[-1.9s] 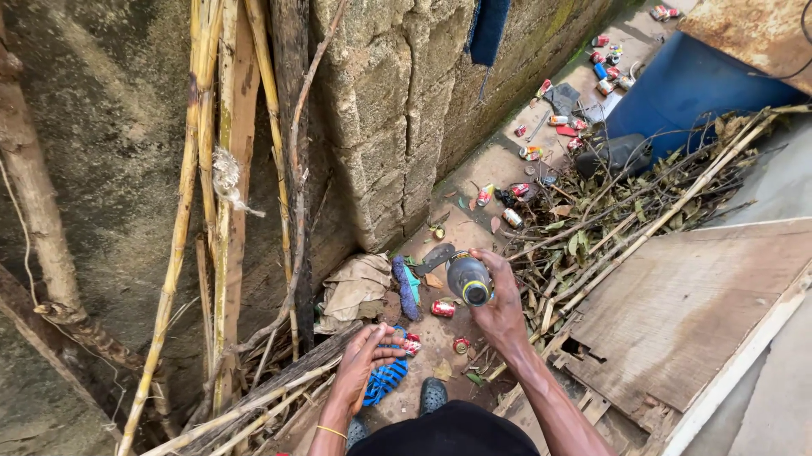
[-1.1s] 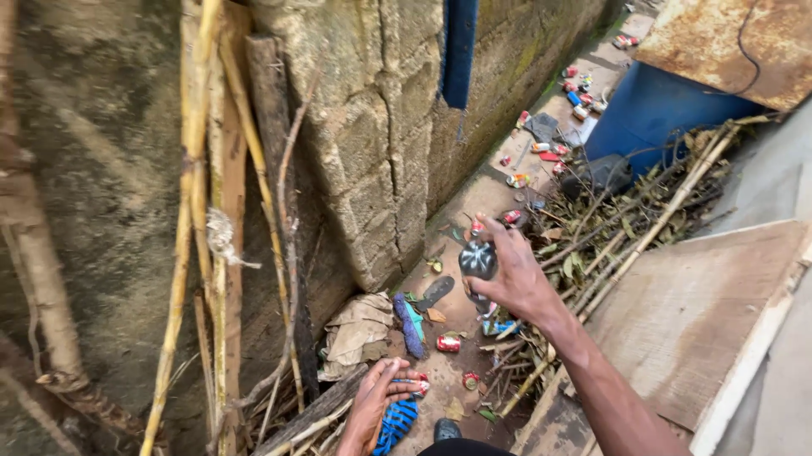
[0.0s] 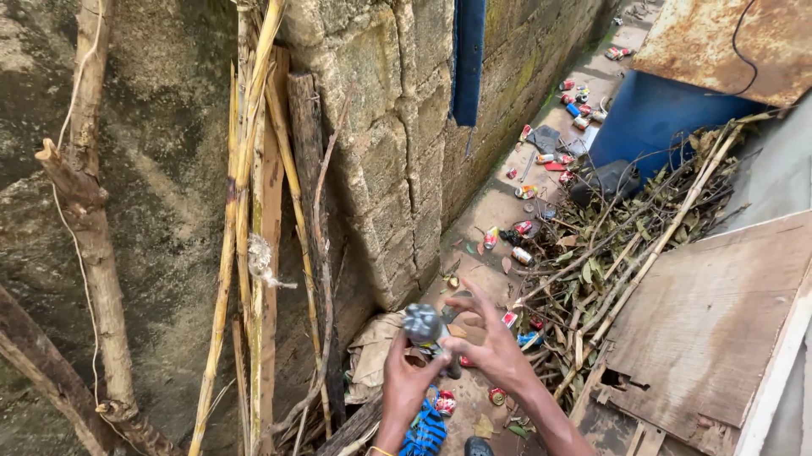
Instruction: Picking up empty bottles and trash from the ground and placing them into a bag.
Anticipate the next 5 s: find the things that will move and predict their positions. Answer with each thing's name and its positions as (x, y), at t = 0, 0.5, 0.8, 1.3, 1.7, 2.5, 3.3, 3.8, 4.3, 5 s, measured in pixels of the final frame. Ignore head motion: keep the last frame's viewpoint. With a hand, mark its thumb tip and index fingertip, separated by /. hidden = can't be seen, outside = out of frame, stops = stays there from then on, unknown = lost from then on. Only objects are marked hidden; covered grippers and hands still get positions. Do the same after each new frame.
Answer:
dark plastic bottle with yellow neck ring: (425, 329) (351, 331) (301, 337) (332, 354) (305, 352) (269, 386) (359, 359) (419, 351) (462, 360) (448, 383)
left hand: (448, 358)/(421, 321) (350, 346)/(334, 316) (305, 354)/(291, 333) (313, 369)/(292, 355) (297, 368)/(267, 352) (277, 382)/(265, 379) (354, 379)/(343, 365) (385, 387)/(368, 362) (373, 406)/(372, 399) (435, 442)/(429, 435)
right hand: (444, 344)/(467, 281) (513, 357)/(526, 326) (467, 346)/(478, 310) (460, 349)/(460, 317) (456, 357)/(450, 328) (466, 352)/(457, 332) (440, 376)/(435, 356) (443, 352)/(439, 346) (475, 355)/(476, 352) (449, 380)/(456, 380)

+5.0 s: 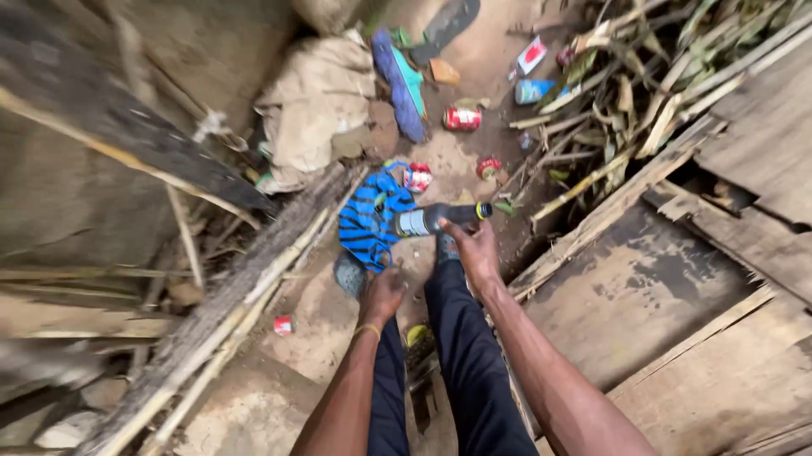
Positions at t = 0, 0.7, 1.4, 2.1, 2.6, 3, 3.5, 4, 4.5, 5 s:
dark plastic bottle with yellow neck ring: (438, 219) (415, 213) (360, 234) (370, 216) (370, 216) hidden hidden hidden hidden hidden
blue and white plastic bottle: (535, 91) (535, 91) (535, 91) (535, 91) (535, 91) (535, 91) (535, 91) (553, 93) (522, 96) (522, 55)
left hand: (405, 283)/(394, 269) (344, 263)/(347, 256) (322, 257)/(332, 248) (314, 264)/(320, 258) (345, 246)/(350, 235) (414, 219)/(421, 206) (449, 89)/(448, 86) (466, 77)/(467, 78) (474, 80)/(473, 84) (453, 115)/(452, 116)
right hand: (444, 222)/(454, 215) (416, 215)/(430, 207) (353, 228)/(360, 229) (397, 238)/(397, 222) (435, 236)/(430, 222) (498, 210)/(494, 195) (505, 95)/(505, 89) (509, 89)/(524, 66) (496, 83)/(513, 63) (542, 106)/(540, 40)

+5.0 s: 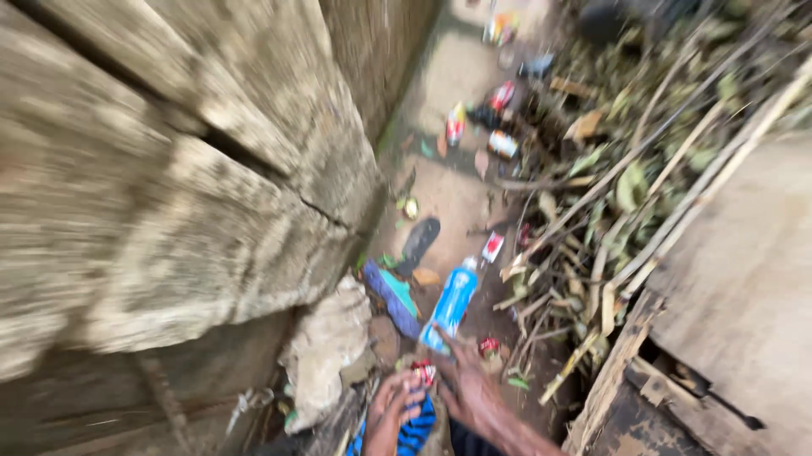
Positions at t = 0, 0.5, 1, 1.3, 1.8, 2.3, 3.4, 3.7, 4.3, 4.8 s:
blue and white plastic bottle: (450, 305) outside outside hidden hidden hidden hidden hidden hidden hidden
left hand: (402, 383)/(407, 371) outside unknown
right hand: (442, 387)/(429, 350) outside outside unknown

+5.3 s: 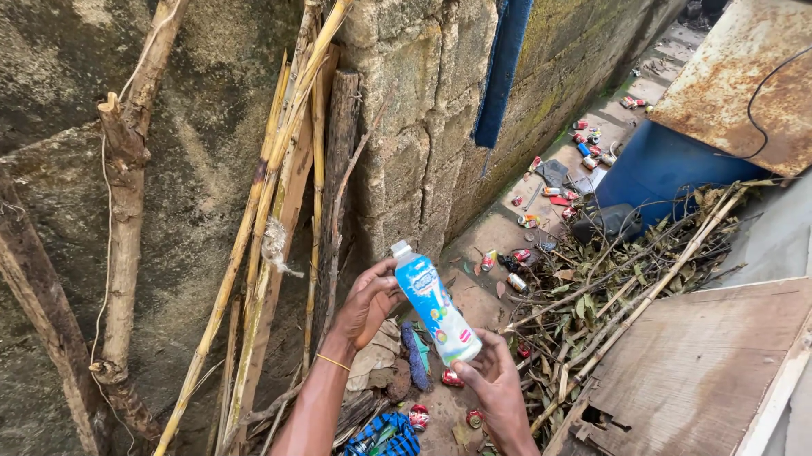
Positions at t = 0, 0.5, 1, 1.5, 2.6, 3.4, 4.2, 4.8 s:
blue and white plastic bottle: (435, 305) (428, 307) (429, 304) (436, 302) (481, 314) (433, 306) (468, 296) (472, 319)
left hand: (395, 281)/(407, 263) (401, 278)/(408, 249) (404, 275)/(405, 256) (402, 281)/(402, 258) (366, 389)/(381, 383) (333, 379)/(351, 369) (351, 368)/(364, 363) (360, 361)/(374, 358)
right hand: (455, 364)/(469, 334) (472, 351)/(453, 344) (443, 361)/(481, 327) (450, 361)/(464, 334) (529, 339)/(503, 325) (477, 299)/(478, 288) (509, 306)/(497, 294) (492, 314)/(501, 304)

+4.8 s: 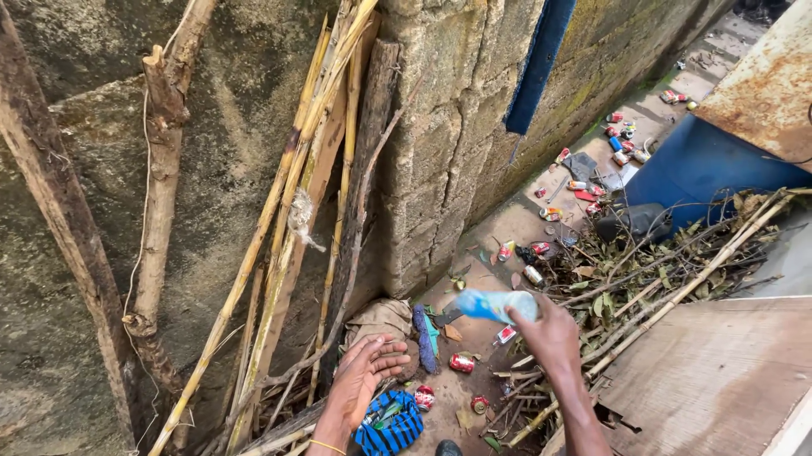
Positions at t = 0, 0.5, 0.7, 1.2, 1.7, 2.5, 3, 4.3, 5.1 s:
blue and white plastic bottle: (492, 307) (498, 265) (485, 305) (419, 312) (367, 339) (353, 328) (367, 318) (374, 336) (375, 343)
left hand: (378, 338)/(391, 336) (373, 339)/(386, 337) (373, 339)/(386, 337) (420, 331)/(418, 320) (374, 359)/(355, 335) (352, 335)/(339, 303) (348, 331)/(332, 312) (355, 347)/(339, 329) (371, 356)/(347, 341)
right hand: (514, 303)/(523, 294) (536, 292)/(519, 275) (509, 310)/(518, 296) (443, 356)/(463, 327) (486, 366)/(488, 356) (477, 360)/(470, 352) (485, 363)/(480, 356) (479, 360)/(473, 353) (452, 371)/(449, 363)

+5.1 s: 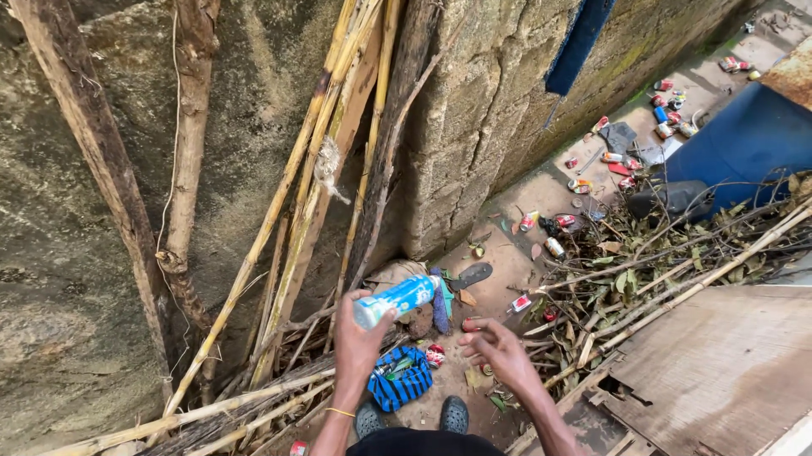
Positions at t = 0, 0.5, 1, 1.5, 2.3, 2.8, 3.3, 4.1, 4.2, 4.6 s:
blue and white plastic bottle: (398, 300) (436, 319) (462, 328) (434, 331) (435, 348) (441, 339) (502, 310) (482, 278) (479, 271) (476, 285)
blue and black striped bag: (400, 377) (400, 377) (400, 377) (400, 377) (404, 349) (413, 317) (423, 301) (451, 308) (465, 305) (449, 301)
left hand: (394, 312)/(370, 296) (443, 348)/(418, 317) (383, 343)/(370, 325) (385, 361)/(376, 354) (385, 352)/(385, 354) (408, 333)/(412, 333) (412, 307)/(412, 299) (454, 255)/(463, 241) (461, 249)/(470, 235) (462, 244)/(468, 229)
right hand: (473, 334)/(469, 325) (449, 319)/(434, 329) (467, 331)/(461, 337) (438, 335)/(434, 343) (437, 350)/(437, 355) (445, 344)/(441, 347) (505, 330)/(517, 308) (476, 294)/(497, 264) (479, 285)/(502, 263) (500, 288)/(501, 276)

